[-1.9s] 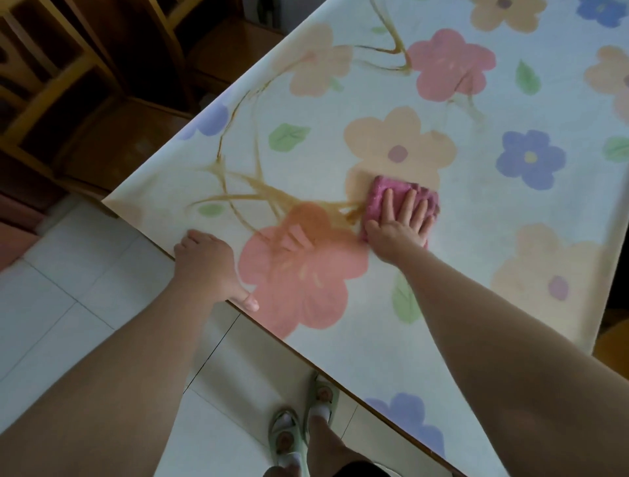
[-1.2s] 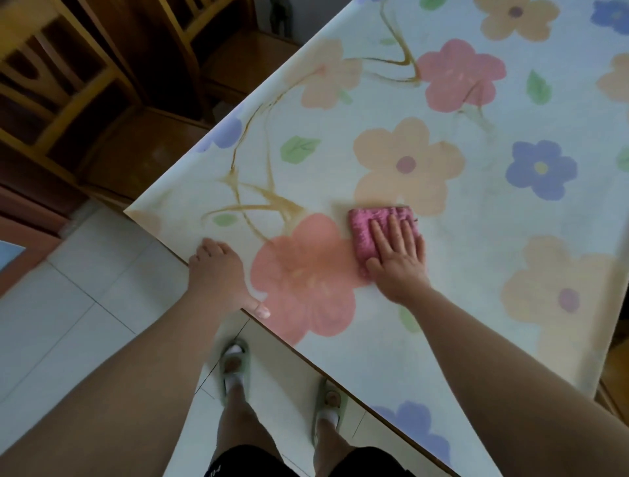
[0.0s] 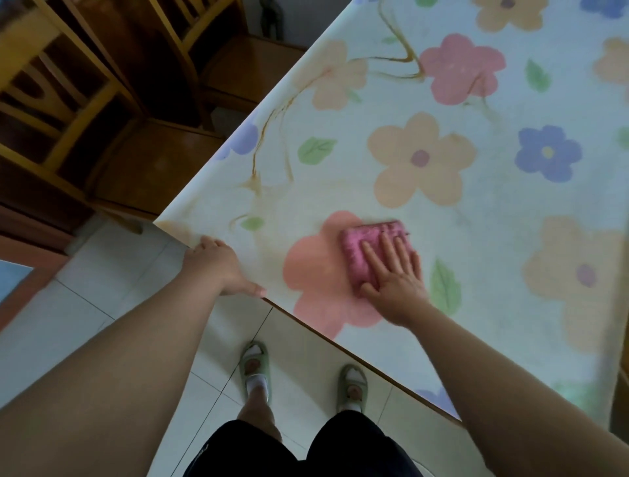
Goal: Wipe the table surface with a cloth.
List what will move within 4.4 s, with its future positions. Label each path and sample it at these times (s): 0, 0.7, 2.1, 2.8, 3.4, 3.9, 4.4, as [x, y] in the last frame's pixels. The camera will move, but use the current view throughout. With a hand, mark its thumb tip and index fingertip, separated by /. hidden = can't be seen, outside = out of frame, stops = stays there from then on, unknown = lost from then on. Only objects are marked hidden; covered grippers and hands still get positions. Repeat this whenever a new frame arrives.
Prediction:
pink cleaning cloth: [376, 253] [320, 260] [246, 192] [277, 191] [276, 175] [237, 155] [221, 206]
left hand: [268, 291]/[215, 238] [251, 286]/[220, 252] [224, 260]/[184, 198] [180, 219]/[187, 204] [172, 207]/[188, 200] [154, 204]/[163, 194] [177, 186]/[182, 182]
right hand: [364, 285]/[365, 240] [329, 272]/[314, 265] [227, 211]/[230, 186] [255, 200]/[265, 173] [264, 186]/[266, 166] [215, 170]/[221, 145] [217, 224]/[208, 208]

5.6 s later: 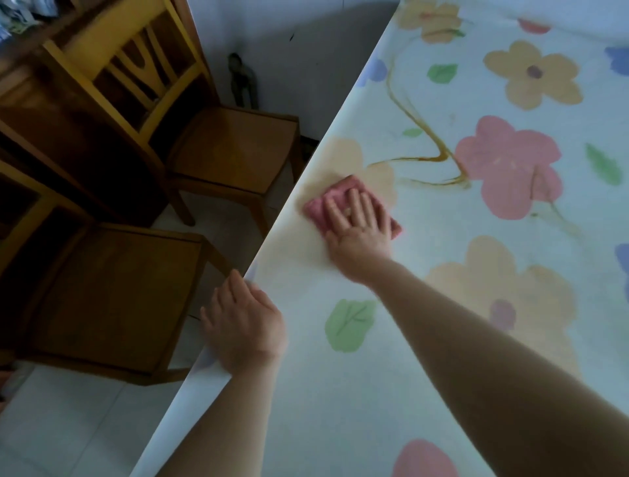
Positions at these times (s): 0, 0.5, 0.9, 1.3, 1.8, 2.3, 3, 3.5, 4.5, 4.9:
pink cleaning cloth: [351, 211] [429, 210] [360, 257] [497, 259] [418, 364] [555, 464] outside [384, 438] [462, 218] [394, 157]
left hand: [251, 287]/[237, 278] [270, 282]/[239, 266] [268, 282]/[238, 268] [264, 281]/[237, 263] [281, 324]/[249, 283] [261, 432]/[223, 385] outside/[183, 446] [199, 358]/[225, 343] [334, 149]/[342, 133] [328, 133]/[343, 138]
right hand: [327, 227]/[330, 197] [411, 221]/[418, 192] [336, 278]/[342, 249] [485, 276]/[496, 245] [383, 391]/[399, 346] outside/[542, 426] outside [349, 437]/[379, 392] [440, 209]/[474, 197] [366, 157]/[388, 138]

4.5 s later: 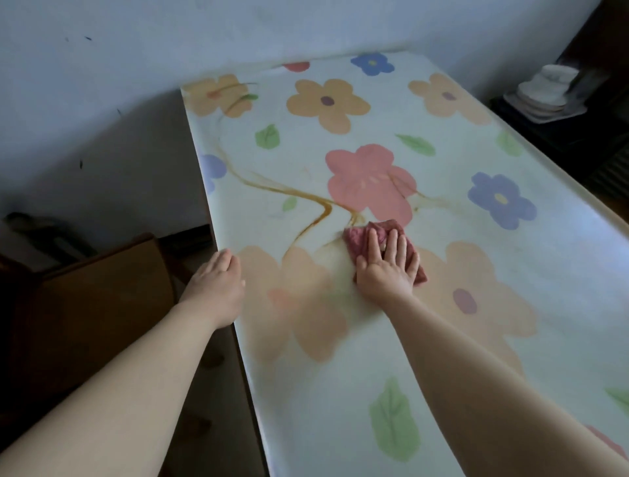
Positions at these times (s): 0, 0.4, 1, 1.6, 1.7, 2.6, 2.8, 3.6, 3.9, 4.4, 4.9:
pink cleaning cloth: [381, 251] [296, 240] [362, 209] [331, 208] [366, 206] [348, 178] [430, 187] [475, 216] [426, 232] [294, 174] [255, 212]
left hand: [240, 272]/[234, 250] [223, 262]/[236, 252] [231, 210]/[224, 191] [268, 206]/[250, 179] [288, 205]/[271, 176] [309, 209]/[298, 184] [308, 208]/[296, 182] [310, 207]/[299, 181] [309, 208]/[300, 181] [222, 178]/[208, 155] [215, 177]/[209, 155]
right hand: [362, 255]/[374, 228] [274, 258]/[277, 227] [347, 216]/[355, 195] [318, 219]/[323, 199] [351, 216]/[359, 198] [334, 189]/[336, 170] [413, 195]/[422, 178] [455, 219]/[472, 201] [402, 234]/[422, 214] [273, 182]/[286, 162] [242, 232]/[236, 211]

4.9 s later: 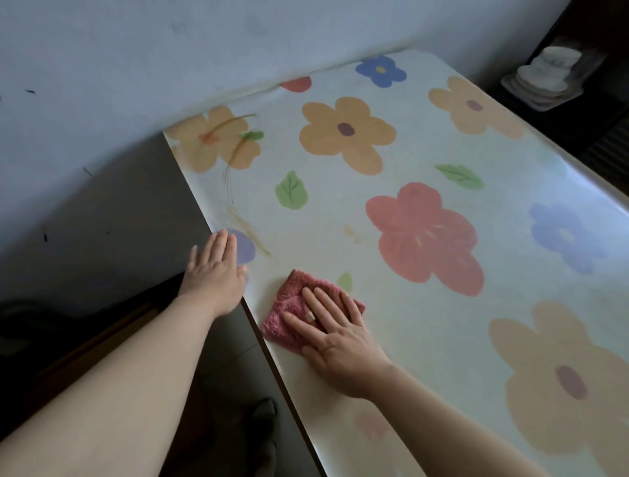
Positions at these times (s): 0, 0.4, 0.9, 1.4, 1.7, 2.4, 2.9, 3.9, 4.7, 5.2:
pink cleaning cloth: [309, 310] [284, 256] [233, 175] [273, 141] [285, 126] [264, 115] [221, 144] [249, 173] [381, 117] [374, 110]
left hand: [241, 260]/[227, 230] [223, 247]/[212, 219] [191, 208]/[189, 197] [209, 174]/[180, 165] [210, 177]/[182, 166] [204, 178]/[183, 167] [177, 194]/[168, 178] [199, 147]/[185, 142] [289, 145]/[269, 139] [291, 143]/[269, 135]
right hand: [300, 342]/[284, 310] [276, 276]/[263, 250] [219, 190]/[214, 169] [264, 156]/[262, 135] [267, 134]/[275, 115] [258, 129]/[252, 109] [205, 164]/[202, 143] [238, 192]/[230, 173] [363, 121]/[370, 106] [365, 123]/[366, 104]

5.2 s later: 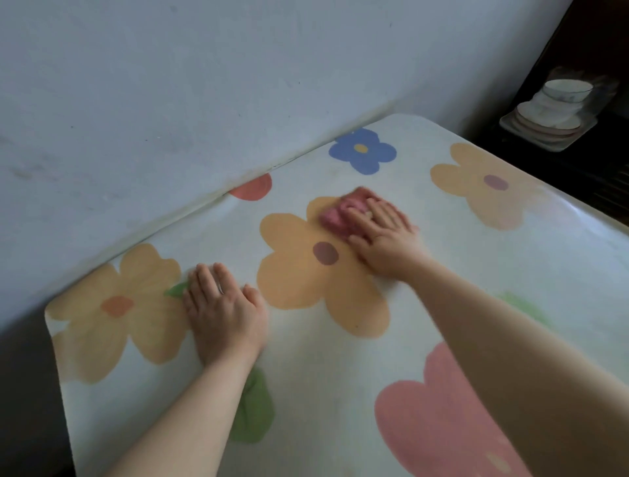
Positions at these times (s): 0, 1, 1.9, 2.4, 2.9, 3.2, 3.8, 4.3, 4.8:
pink cleaning cloth: [361, 214] [268, 199] [331, 225] [428, 281] [326, 346] [323, 283] [268, 242] [118, 292] outside
left hand: [244, 290]/[214, 274] [252, 280]/[224, 263] [252, 278]/[227, 262] [222, 346]/[203, 303] [126, 428]/[100, 399] [96, 417]/[78, 372] [71, 380]/[66, 343] [28, 412]/[37, 374] outside/[39, 445]
right hand: [351, 234]/[348, 205] [267, 211]/[254, 193] [315, 249]/[312, 220] [400, 299]/[411, 265] [320, 383]/[317, 332] [296, 301]/[309, 264] [253, 261]/[261, 231] [92, 330]/[91, 293] outside

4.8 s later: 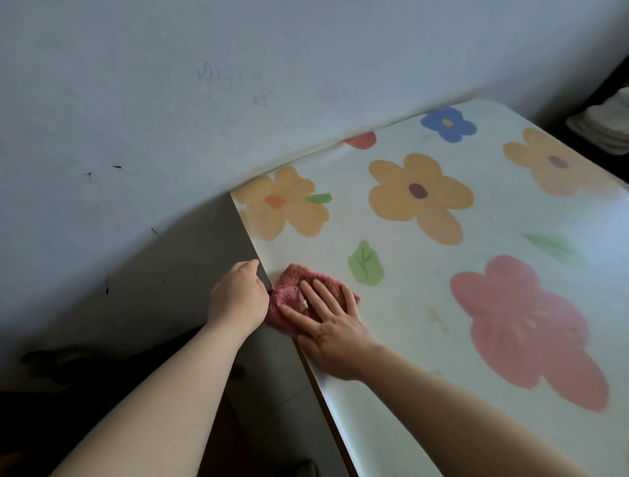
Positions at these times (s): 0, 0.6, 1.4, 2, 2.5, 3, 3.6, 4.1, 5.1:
pink cleaning cloth: [307, 299] [529, 337] outside outside outside outside outside outside hidden
left hand: [253, 272]/[254, 256] [353, 394]/[345, 378] outside/[377, 454] outside outside outside outside outside unknown
right hand: [297, 332]/[281, 302] [518, 360]/[513, 323] outside outside outside outside outside outside unknown

